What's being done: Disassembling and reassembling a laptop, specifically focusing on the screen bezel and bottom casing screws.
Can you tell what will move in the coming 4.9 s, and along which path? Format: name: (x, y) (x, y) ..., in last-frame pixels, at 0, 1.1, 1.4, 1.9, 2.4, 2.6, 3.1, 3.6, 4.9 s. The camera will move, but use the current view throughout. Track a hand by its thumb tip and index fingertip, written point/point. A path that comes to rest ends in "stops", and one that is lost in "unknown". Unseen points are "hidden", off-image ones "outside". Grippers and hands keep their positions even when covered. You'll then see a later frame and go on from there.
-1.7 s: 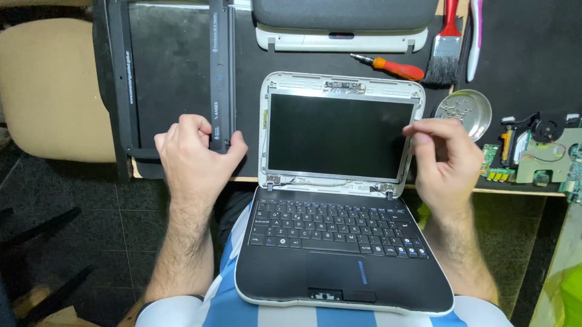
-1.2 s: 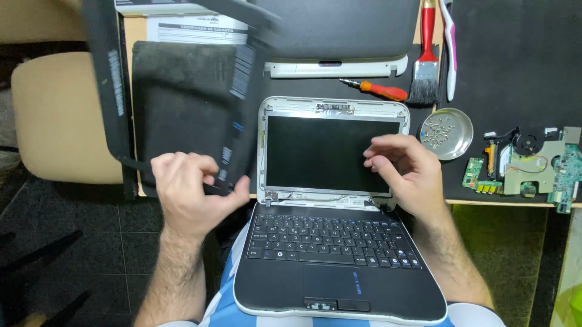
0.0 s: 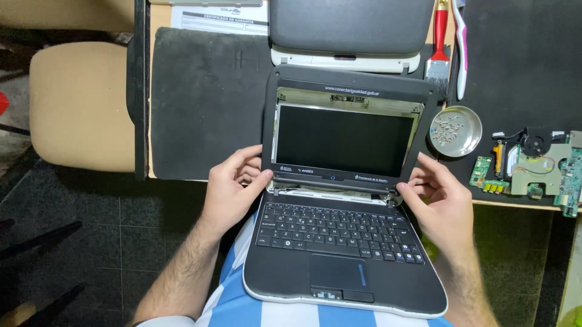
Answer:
black screen bezel: (344, 130) (346, 144) (346, 143) (342, 143) (343, 145) (351, 141) (345, 118) (349, 116) (352, 112)
open black and white netbook: (335, 203) (335, 204) (335, 203) (336, 202) (336, 202) (339, 198) (334, 181) stops
left hand: (267, 174)/(261, 148) (271, 184)/(267, 153) (271, 183)/(269, 150) (271, 182)/(267, 145) (270, 184)/(270, 150) (270, 184)/(273, 137) (259, 164)/(258, 125) (257, 159)/(257, 119) (304, 169)/(262, 114)
right hand: (402, 188)/(422, 154) (400, 195)/(416, 167) (398, 195)/(415, 168) (397, 194)/(421, 157) (400, 194)/(413, 163) (412, 193)/(425, 158) (412, 174)/(430, 131) (414, 170)/(432, 130) (376, 172)/(461, 92)

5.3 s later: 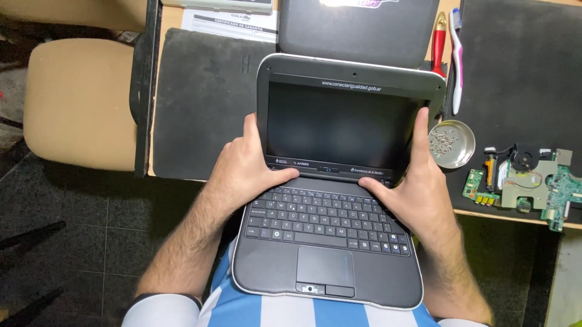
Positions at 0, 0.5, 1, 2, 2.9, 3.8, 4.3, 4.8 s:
left hand: (297, 175)/(258, 119) (302, 175)/(254, 105) (300, 177)/(254, 107) (283, 171)/(273, 141) (258, 138)/(264, 121) (259, 128)/(271, 112) (259, 113)/(277, 102) (261, 106)/(276, 89)
right hand: (361, 183)/(429, 108) (353, 182)/(425, 106) (362, 183)/(432, 107) (370, 172)/(458, 113) (410, 166)/(405, 147) (414, 150)/(407, 135) (421, 139)/(414, 118) (424, 129)/(418, 107)

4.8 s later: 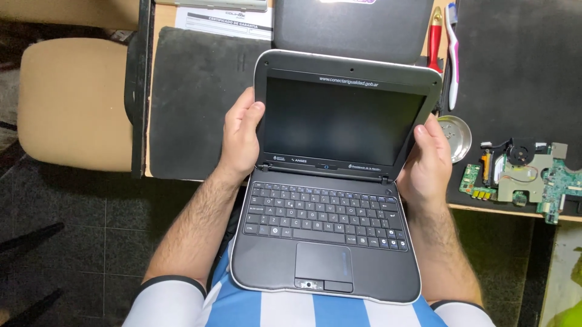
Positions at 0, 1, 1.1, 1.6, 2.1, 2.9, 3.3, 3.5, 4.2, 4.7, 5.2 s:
black screen bezel: (340, 117) (336, 114) (337, 117) (337, 136) (340, 130) (341, 130) (339, 132) (339, 132) (337, 130) (338, 128) (341, 127)
left hand: (256, 102)/(271, 85) (257, 73)/(278, 62) (254, 75)/(276, 65) (248, 106)/(267, 95) (258, 95)/(278, 74) (259, 91)/(273, 73) (276, 89)/(281, 79) (277, 90)/(279, 81) (283, 91)/(279, 89) (294, 89)/(287, 87) (335, 82)/(327, 87)
right hand: (419, 123)/(413, 101) (425, 100)/(414, 86) (429, 110)/(419, 97) (453, 132)/(442, 110) (456, 116)/(437, 105) (452, 118)/(444, 102) (457, 118)/(440, 110) (460, 112)/(443, 109) (414, 103)/(417, 98) (399, 91)/(403, 100) (373, 89)/(382, 92)

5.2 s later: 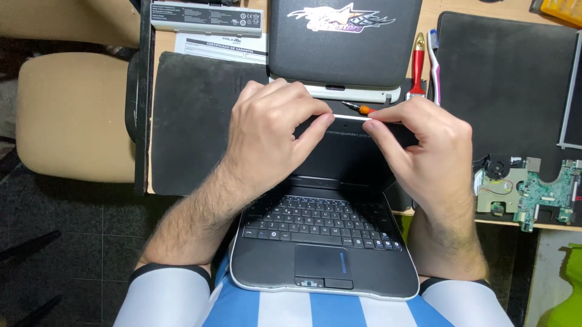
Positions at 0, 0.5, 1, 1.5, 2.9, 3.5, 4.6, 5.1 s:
black screen bezel: (336, 153) (334, 145) (332, 145) (332, 148) (333, 145) (327, 131) stops
open black and white netbook: (321, 200) (320, 194) (318, 194) (319, 196) (320, 194) (319, 189) stops
left hand: (330, 113)/(323, 117) (264, 110)/(274, 115) (257, 130)/(271, 125) (276, 187)/(259, 141) (261, 164)/(240, 166) (254, 159)/(260, 143) (254, 158)/(255, 141) (256, 158)/(251, 120)
right hand: (364, 119)/(372, 122) (426, 122)/(407, 120) (395, 149)/(392, 134) (369, 184)/(453, 143) (365, 194)/(428, 127) (377, 182)/(406, 139) (376, 179)/(399, 139) (375, 180)/(398, 140)

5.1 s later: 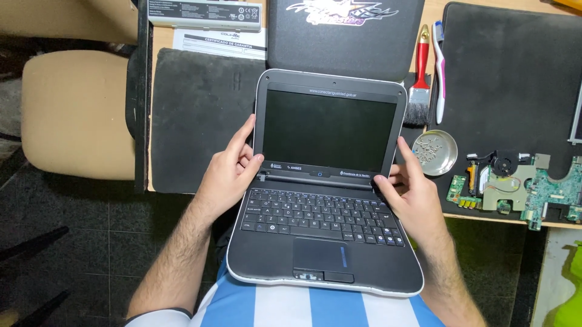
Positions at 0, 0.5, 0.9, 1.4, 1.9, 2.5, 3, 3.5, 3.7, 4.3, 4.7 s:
black screen bezel: (327, 130) (328, 131) (328, 130) (325, 141) (324, 162) (325, 161) (326, 159) (326, 158) (327, 158) (327, 162) (325, 164)
open black and white netbook: (320, 188) (319, 189) (320, 190) (320, 202) (321, 214) (323, 213) (322, 209) (323, 211) (323, 210) stops
orange-handled screwdriver: (374, 105) (374, 105) (374, 105) (374, 105) (374, 105) (374, 105) (374, 106) (508, 171) (486, 182) (471, 168) (467, 165)
left hand: (257, 158)/(252, 120) (265, 173)/(250, 120) (268, 178)/(252, 119) (267, 191)/(261, 142) (263, 201)/(258, 158) (278, 185)/(285, 143) (367, 167)/(369, 140) (363, 166)/(379, 134) (368, 157)/(376, 130) (367, 166)/(370, 134) (373, 167)/(373, 138)
right hand: (379, 180)/(403, 139) (379, 179)/(407, 137) (375, 181)/(405, 137) (380, 191)/(403, 146) (374, 207)/(391, 164) (375, 202)/(387, 164) (390, 116)/(397, 111) (539, 176)/(520, 165) (503, 185)/(503, 175) (461, 154)/(483, 160) (457, 151)/(477, 157)

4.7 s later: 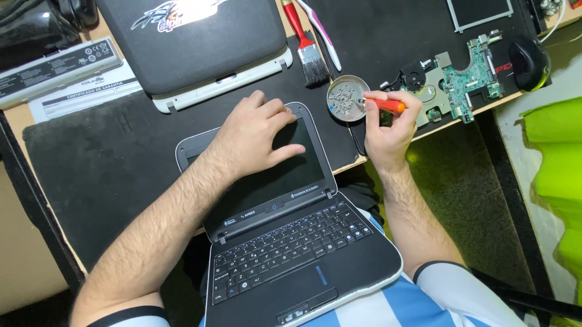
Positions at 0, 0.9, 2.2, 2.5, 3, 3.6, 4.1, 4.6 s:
black screen bezel: (258, 169) (254, 176) (252, 177) stops
open black and white netbook: (279, 220) (273, 225) stops
orange-handled screwdriver: (382, 104) (327, 118) (322, 118) (319, 116) (293, 110) stops
left hand: (304, 148)/(291, 120) (289, 133)/(286, 126) (291, 135)/(287, 122) stops
right hand: (368, 96)/(386, 93) (313, 113)/(336, 108) (311, 114)/(332, 101) (306, 112)/(322, 103) (297, 106)/(300, 103) (297, 108)/(305, 99) (297, 102)/(299, 99) (296, 108)/(297, 97)

